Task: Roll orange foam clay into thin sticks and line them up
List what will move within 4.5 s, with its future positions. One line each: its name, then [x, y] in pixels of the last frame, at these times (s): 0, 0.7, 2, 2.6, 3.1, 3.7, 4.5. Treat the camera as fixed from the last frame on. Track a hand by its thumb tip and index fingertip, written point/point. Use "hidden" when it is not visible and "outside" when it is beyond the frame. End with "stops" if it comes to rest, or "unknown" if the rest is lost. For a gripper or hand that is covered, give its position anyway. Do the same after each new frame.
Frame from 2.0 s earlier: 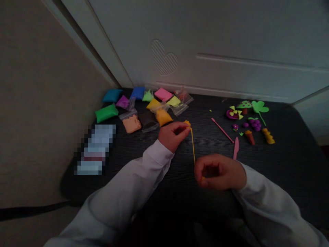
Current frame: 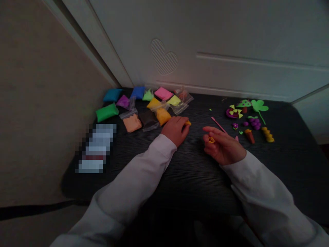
small piece of orange foam clay: [211, 140] [214, 137] hidden [182, 152] [176, 157] [185, 158] [183, 152]
left hand: [189, 126]/[189, 120] [189, 126]/[190, 120] [184, 115]/[186, 106] [159, 117]/[185, 106] [167, 121]/[189, 116] [177, 125]/[199, 125] [173, 124]/[197, 124]
right hand: [209, 134]/[205, 129] [215, 134]/[211, 130] [210, 130]/[217, 130] [186, 171]/[181, 149] [183, 184]/[175, 157] [187, 164]/[182, 155] [187, 158]/[183, 151]

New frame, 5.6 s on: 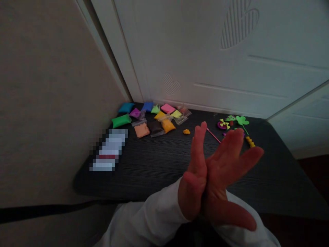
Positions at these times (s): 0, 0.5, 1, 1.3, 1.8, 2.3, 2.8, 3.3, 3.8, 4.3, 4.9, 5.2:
small piece of orange foam clay: hidden hidden [193, 168] [189, 157] [192, 157] [190, 159] [190, 159] hidden hidden hidden hidden [186, 162]

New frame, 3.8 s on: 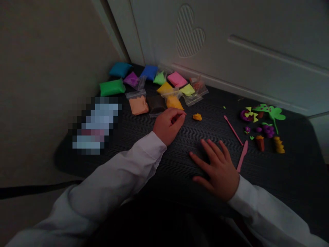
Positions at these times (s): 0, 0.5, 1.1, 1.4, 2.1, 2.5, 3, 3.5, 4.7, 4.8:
small piece of orange foam clay: hidden hidden hidden [190, 156] [191, 152] [192, 149] hidden hidden [184, 152] hidden

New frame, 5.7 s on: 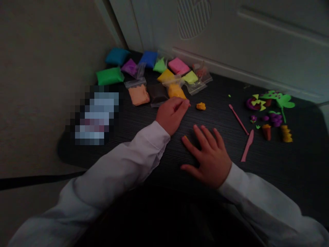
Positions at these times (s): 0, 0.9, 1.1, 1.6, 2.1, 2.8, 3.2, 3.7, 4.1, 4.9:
right hand: [186, 162]/[187, 136] [190, 154]/[194, 128] [189, 153]/[193, 127] [185, 154]/[188, 129] unknown

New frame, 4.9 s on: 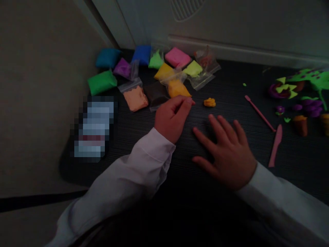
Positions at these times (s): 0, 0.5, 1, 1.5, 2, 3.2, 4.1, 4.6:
small piece of orange foam clay: hidden hidden [195, 136] [196, 133] [198, 127] [195, 132] [202, 123] [203, 121]
right hand: [194, 159]/[195, 131] [194, 159]/[194, 131] [193, 158]/[194, 130] [193, 155]/[195, 128] [194, 152]/[197, 125] [192, 152]/[194, 125] [192, 147]/[197, 121] [193, 146]/[198, 120]

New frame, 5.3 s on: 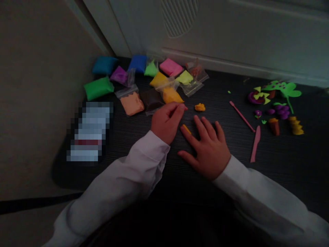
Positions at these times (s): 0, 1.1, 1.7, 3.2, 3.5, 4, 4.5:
small piece of orange foam clay: [187, 129] [189, 126] [200, 117] [200, 134] [202, 132] [201, 131] [203, 128]
left hand: [185, 105]/[188, 109] [183, 103]/[186, 106] [194, 113]/[192, 106] [204, 131]/[203, 130] [202, 126]/[206, 126] stops
right hand: [184, 148]/[188, 124] [196, 137]/[200, 122] [201, 124]/[201, 121] [201, 145]/[201, 124] [202, 143]/[202, 123] [202, 142]/[204, 120] [202, 140]/[204, 120]

